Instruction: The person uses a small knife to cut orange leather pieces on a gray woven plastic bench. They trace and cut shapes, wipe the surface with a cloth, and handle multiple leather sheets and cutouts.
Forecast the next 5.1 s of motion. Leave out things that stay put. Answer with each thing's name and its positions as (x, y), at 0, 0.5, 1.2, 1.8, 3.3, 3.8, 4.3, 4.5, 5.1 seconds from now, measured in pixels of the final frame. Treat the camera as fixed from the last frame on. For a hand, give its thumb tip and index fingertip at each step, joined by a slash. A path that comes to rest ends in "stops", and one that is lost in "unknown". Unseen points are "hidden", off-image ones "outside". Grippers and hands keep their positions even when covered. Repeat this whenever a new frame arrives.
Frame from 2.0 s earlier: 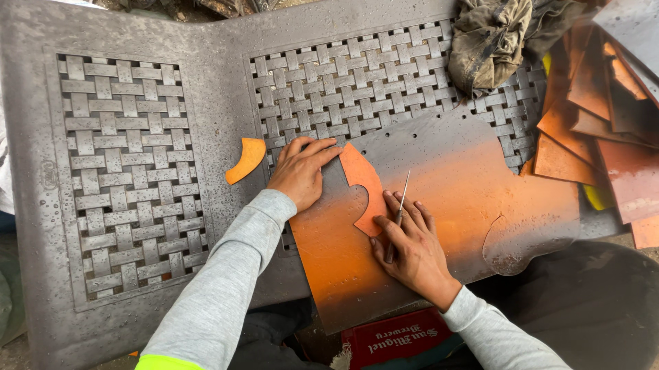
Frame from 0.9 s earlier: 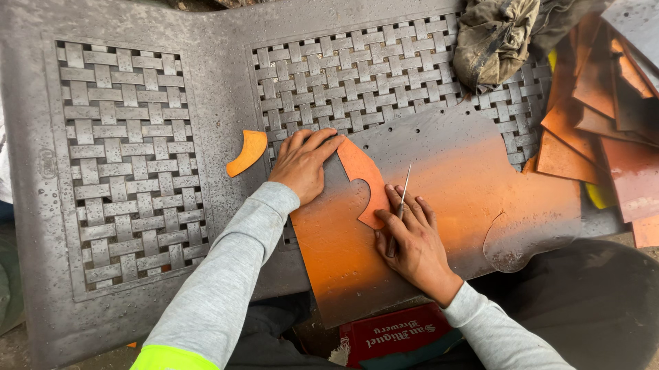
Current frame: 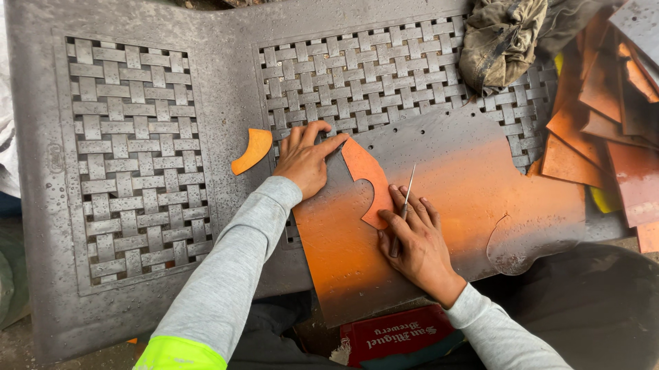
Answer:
left hand: (313, 161)/(345, 139) (315, 162)/(349, 141) (316, 162)/(346, 141) (317, 164)/(346, 141) (320, 162)/(349, 141) (319, 163)/(349, 141) (327, 164)/(349, 139) (351, 172)/(347, 139) (368, 196)/(361, 164)

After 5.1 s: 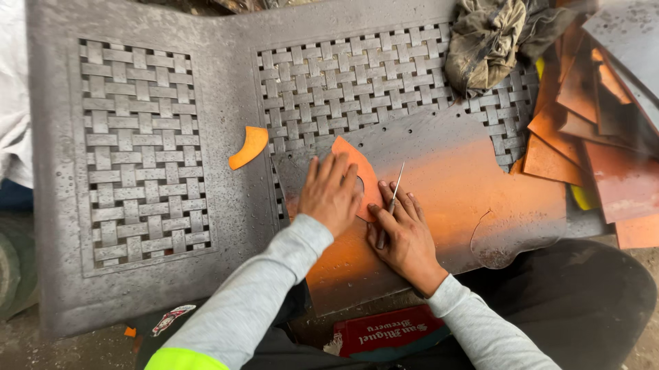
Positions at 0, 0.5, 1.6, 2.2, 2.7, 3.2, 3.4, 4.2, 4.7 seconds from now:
thin pointed scribing knife with a brown handle: (391, 206) (408, 168) (375, 137) (380, 143) (407, 204) (410, 248) (397, 250) (382, 245) (442, 194)
left hand: (357, 191)/(350, 160) (365, 211)/(349, 168) (370, 220)/(348, 156) (370, 218)/(350, 158) (374, 213)/(353, 157) (375, 214)/(355, 161) (375, 211)/(358, 160) (375, 211)/(362, 159) (373, 216)/(354, 157)
right hand: (373, 226)/(372, 206) (402, 170)/(397, 159) (365, 130)/(364, 135) (368, 140)/(378, 146) (398, 198)/(404, 210) (403, 244)/(398, 251) (395, 251)/(394, 246) (375, 243)/(379, 240) (429, 195)/(427, 188)

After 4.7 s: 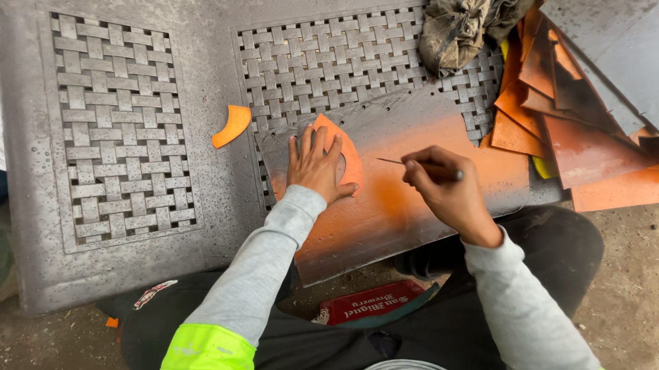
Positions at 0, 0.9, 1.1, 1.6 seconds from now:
orange curved template with a semicircular notch: (349, 154) (342, 142) (344, 141) (345, 158)
thin pointed scribing knife with a brown handle: (419, 166) (356, 141) (353, 138) (338, 133)
right hand: (407, 167)/(405, 161) (343, 147)/(352, 158) (342, 143)/(351, 150) (329, 138)/(333, 136)

